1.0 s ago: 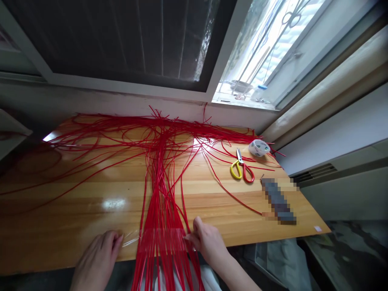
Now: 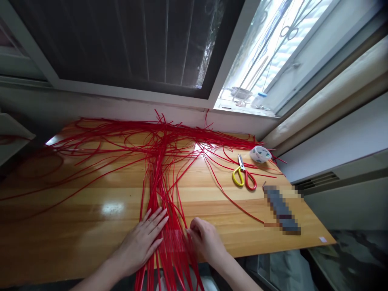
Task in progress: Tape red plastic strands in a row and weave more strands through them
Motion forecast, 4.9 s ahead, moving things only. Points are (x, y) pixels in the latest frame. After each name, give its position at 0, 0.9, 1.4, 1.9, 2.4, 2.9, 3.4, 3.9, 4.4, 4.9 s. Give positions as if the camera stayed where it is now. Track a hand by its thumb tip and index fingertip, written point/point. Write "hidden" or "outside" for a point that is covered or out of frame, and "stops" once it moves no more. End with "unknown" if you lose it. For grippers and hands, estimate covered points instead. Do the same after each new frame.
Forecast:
strip of clear tape: (170, 241) (166, 225) (167, 218) stops
row of long red plastic strands: (165, 209) (159, 201) (163, 196) (163, 194) (163, 197) (167, 190) (169, 189) (165, 191) (162, 188) (160, 184)
right hand: (191, 229)/(192, 233) (191, 206)/(198, 213) (188, 208)/(191, 198) (182, 229)/(180, 205) (178, 191)/(177, 191) (170, 187)/(169, 183) (179, 192)/(176, 190) (187, 163)/(190, 158) (206, 111)/(208, 101) (183, 136)/(188, 130)

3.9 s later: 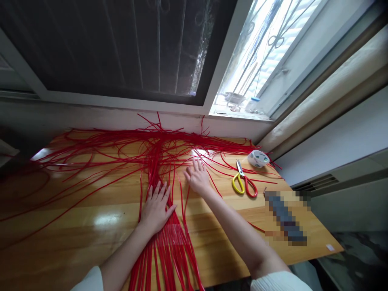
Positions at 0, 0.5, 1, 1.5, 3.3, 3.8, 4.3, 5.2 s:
row of long red plastic strands: (161, 206) (159, 203) (157, 200) (159, 205) (157, 199) (157, 193) stops
left hand: (174, 205)/(171, 187) (174, 204)/(169, 186) (148, 177)/(145, 165) (164, 187)/(162, 186) (122, 128)/(118, 123) (150, 178)/(151, 172) (166, 208)/(170, 192) (176, 205)/(177, 188)
right hand: (184, 172)/(187, 167) (201, 118)/(203, 108) (179, 145)/(184, 138) (164, 202)/(163, 197) (185, 124)/(184, 118) (181, 151)/(183, 150) (181, 189)/(179, 183) (208, 159)/(208, 158)

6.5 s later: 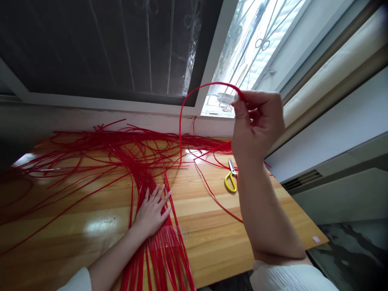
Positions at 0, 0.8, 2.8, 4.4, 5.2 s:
strip of clear tape: (159, 238) (159, 238) (149, 238) hidden (144, 240)
single red plastic strand: (238, 91) (191, 141) (119, 210) (120, 229) (128, 226)
left hand: (168, 207)/(172, 192) (191, 184)/(193, 175) (104, 240)/(96, 249) unknown
right hand: (237, 106)/(233, 100) (181, 111)/(186, 114) (121, 195)/(131, 194) (119, 219)/(120, 216) (126, 217)/(130, 211)

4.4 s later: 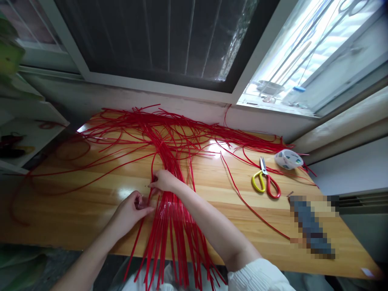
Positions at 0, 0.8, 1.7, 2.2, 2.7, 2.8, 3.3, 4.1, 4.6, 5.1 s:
right hand: (149, 188)/(150, 185) (155, 188)/(158, 184) (155, 188)/(158, 185) (153, 190)/(158, 186) (154, 189)/(158, 185) (154, 190)/(158, 186) (155, 190)/(158, 187) (151, 188)/(156, 186) (151, 186)/(155, 183) (150, 192)/(155, 188)

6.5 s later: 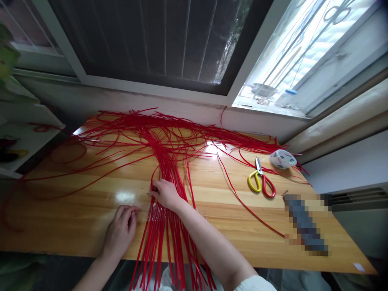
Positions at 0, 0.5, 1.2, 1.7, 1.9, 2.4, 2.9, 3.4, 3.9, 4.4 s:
strip of clear tape: (159, 214) (158, 213) (159, 214) (172, 215) stops
single red plastic strand: (151, 200) (151, 200) (152, 199) (159, 197) (159, 197) hidden hidden hidden hidden hidden
left hand: (134, 213)/(139, 209) (143, 211)/(139, 209) (142, 211)/(140, 196) (159, 230)/(157, 204) (163, 231)/(161, 204) (166, 222)/(168, 199) (166, 221)/(168, 199) (166, 220)/(169, 197) (172, 207)/(180, 191) (172, 209)/(177, 193)
right hand: (149, 194)/(153, 190) (149, 194)/(153, 190) (149, 193)/(153, 188) (161, 200)/(164, 182) (175, 219)/(181, 192) (178, 227)/(182, 198) (179, 226)/(184, 198) (172, 229)/(182, 195) (174, 220)/(178, 196) (174, 219)/(182, 196)

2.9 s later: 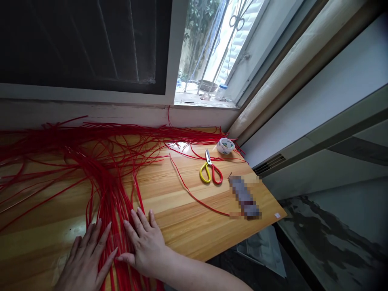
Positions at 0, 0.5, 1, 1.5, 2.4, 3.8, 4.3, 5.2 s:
bunch of red plastic strands: hidden hidden hidden hidden (172, 132) (180, 124) (146, 106) (119, 180)
left hand: (112, 256)/(111, 228) (111, 255)/(111, 226) (118, 235)/(124, 214) (120, 237)/(124, 215) (122, 234)/(124, 211) unknown
right hand: (120, 260)/(126, 222) (112, 268)/(123, 220) (115, 255)/(118, 222) (117, 252)/(127, 218) (161, 174)/(161, 164) (183, 123)/(179, 120) (145, 107)/(135, 107) (148, 194)/(147, 184)

